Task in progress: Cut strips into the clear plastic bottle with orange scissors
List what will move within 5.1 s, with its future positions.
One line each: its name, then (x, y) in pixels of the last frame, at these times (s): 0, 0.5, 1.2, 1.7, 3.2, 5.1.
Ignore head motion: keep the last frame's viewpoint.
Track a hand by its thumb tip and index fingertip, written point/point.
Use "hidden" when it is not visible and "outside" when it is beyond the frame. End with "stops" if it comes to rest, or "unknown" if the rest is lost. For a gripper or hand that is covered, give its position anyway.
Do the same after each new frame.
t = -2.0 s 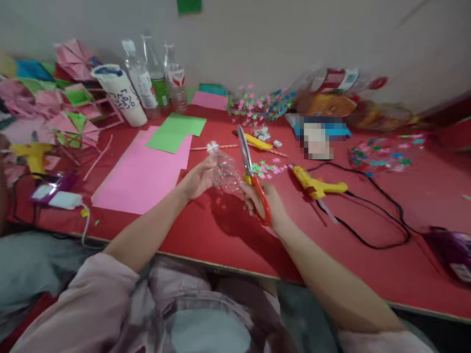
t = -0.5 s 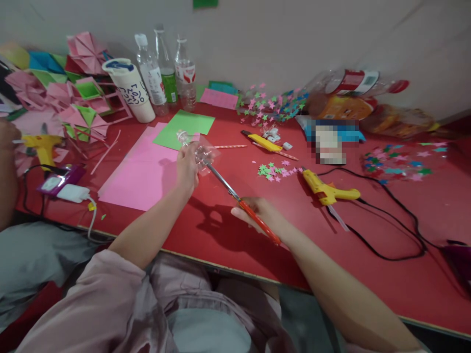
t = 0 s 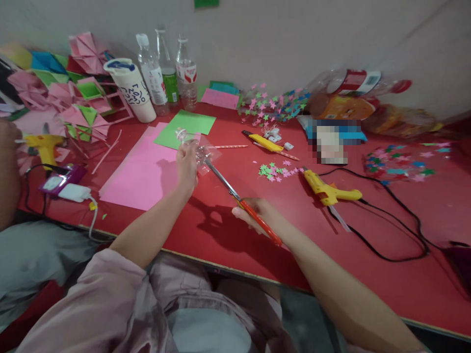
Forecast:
clear plastic bottle top: (198, 151) (196, 151) (198, 151) (199, 151) (202, 152) (208, 154)
left hand: (198, 138)/(196, 141) (197, 137)/(196, 140) (202, 136)/(197, 138) (200, 135)/(196, 134) (204, 139)/(199, 139) (212, 147)/(207, 143)

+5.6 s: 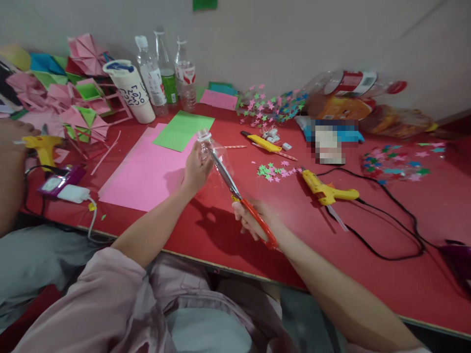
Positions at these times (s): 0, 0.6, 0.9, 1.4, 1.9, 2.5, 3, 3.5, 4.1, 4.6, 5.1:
clear plastic bottle top: (211, 157) (211, 157) (211, 157) (210, 157) (212, 158) (209, 152) (220, 157) (223, 160) (224, 164) (214, 156) (212, 155)
orange-handled scissors: (238, 196) (240, 196) (240, 195) (240, 195) (240, 194) (252, 184) (251, 184) (251, 184) (250, 185) (249, 186) (241, 195)
left hand: (214, 153)/(209, 145) (213, 155)/(208, 143) (213, 157)/(210, 143) (212, 156)/(210, 146) (212, 153)/(209, 144) (210, 146)/(204, 141) (224, 170)/(219, 141) (216, 155)/(222, 144) (222, 164)/(226, 150) (220, 155)/(213, 144) (212, 147)/(209, 141)
right hand: (226, 199)/(239, 217) (227, 199)/(239, 217) (226, 199)/(240, 217) (226, 200)/(241, 218) (230, 197)/(239, 216) (238, 186)/(246, 205) (234, 184)/(246, 202) (233, 186)/(246, 203) (232, 186)/(246, 203) (235, 189)/(244, 206) (227, 199)/(244, 213)

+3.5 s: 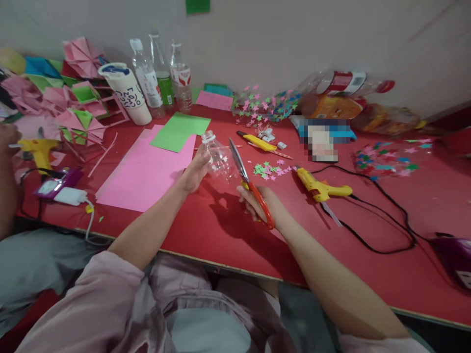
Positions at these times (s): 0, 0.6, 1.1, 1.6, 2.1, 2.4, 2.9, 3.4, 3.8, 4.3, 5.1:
clear plastic bottle top: (219, 160) (220, 164) (210, 156) (208, 155) (209, 159) (202, 152) (204, 153) (204, 155) (210, 159) (212, 160) (204, 155)
orange-handled scissors: (247, 182) (246, 183) (245, 185) (237, 193) (236, 197) (244, 188) (236, 194) stops
left hand: (212, 155)/(218, 144) (219, 163)/(222, 150) (216, 155)/(210, 144) (209, 147)/(206, 141) (205, 159)/(207, 147) (207, 148)/(200, 142) (210, 144)/(202, 141) (209, 149)/(201, 142) (217, 159)/(211, 149) (221, 160)/(212, 150) (210, 150)/(203, 145)
right hand: (230, 185)/(243, 201) (228, 185)/(243, 201) (231, 188)/(241, 204) (224, 198)/(241, 211) (223, 204)/(249, 211) (230, 193)/(243, 209) (222, 205)/(238, 214) (222, 198)/(235, 213) (226, 193)/(236, 211) (224, 192)/(241, 209) (224, 193)/(233, 216)

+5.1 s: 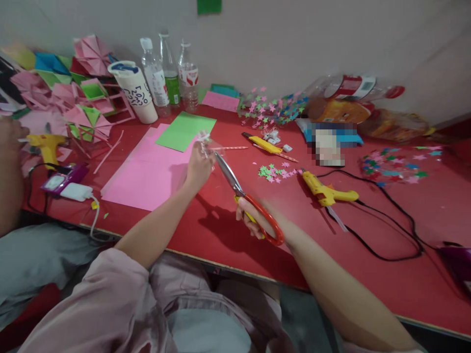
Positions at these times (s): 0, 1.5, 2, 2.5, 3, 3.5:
left hand: (216, 150)/(209, 145) (210, 141)/(203, 145) stops
right hand: (230, 194)/(237, 217) (227, 207)/(243, 218) (228, 205)/(243, 218) (226, 202)/(245, 216) (227, 204)/(242, 218) (223, 205)/(239, 219)

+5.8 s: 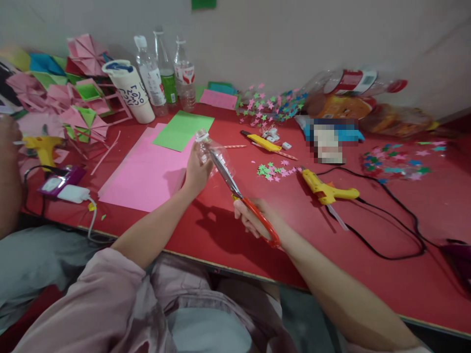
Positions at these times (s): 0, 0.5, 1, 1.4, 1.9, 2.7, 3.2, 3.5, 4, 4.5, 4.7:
clear plastic bottle top: (212, 156) (211, 156) (215, 157) (214, 158) (213, 157) (211, 153) (213, 157) (208, 153) (203, 151) (196, 151) (196, 151)
orange-handled scissors: (239, 196) (239, 196) (241, 194) (243, 196) (241, 194) (246, 191) (242, 195) (243, 193) (250, 190) (249, 193) (247, 195)
left hand: (218, 151)/(209, 144) (216, 152)/(208, 144) (218, 157)/(213, 147) (214, 162)/(212, 145) (215, 156)/(207, 143) (195, 131)/(211, 140) (209, 150)/(214, 143) (204, 147)/(211, 141) (197, 140)/(204, 134) (192, 137)/(196, 140) (193, 136)/(194, 140)
right hand: (226, 198)/(239, 217) (225, 199)/(239, 216) (229, 196)/(239, 215) (227, 198)/(242, 215) (228, 198)/(239, 216) (231, 192)/(248, 207) (227, 197)/(250, 209) (227, 195)/(250, 210) (232, 198)/(254, 205) (235, 202)/(262, 208) (233, 203)/(259, 210)

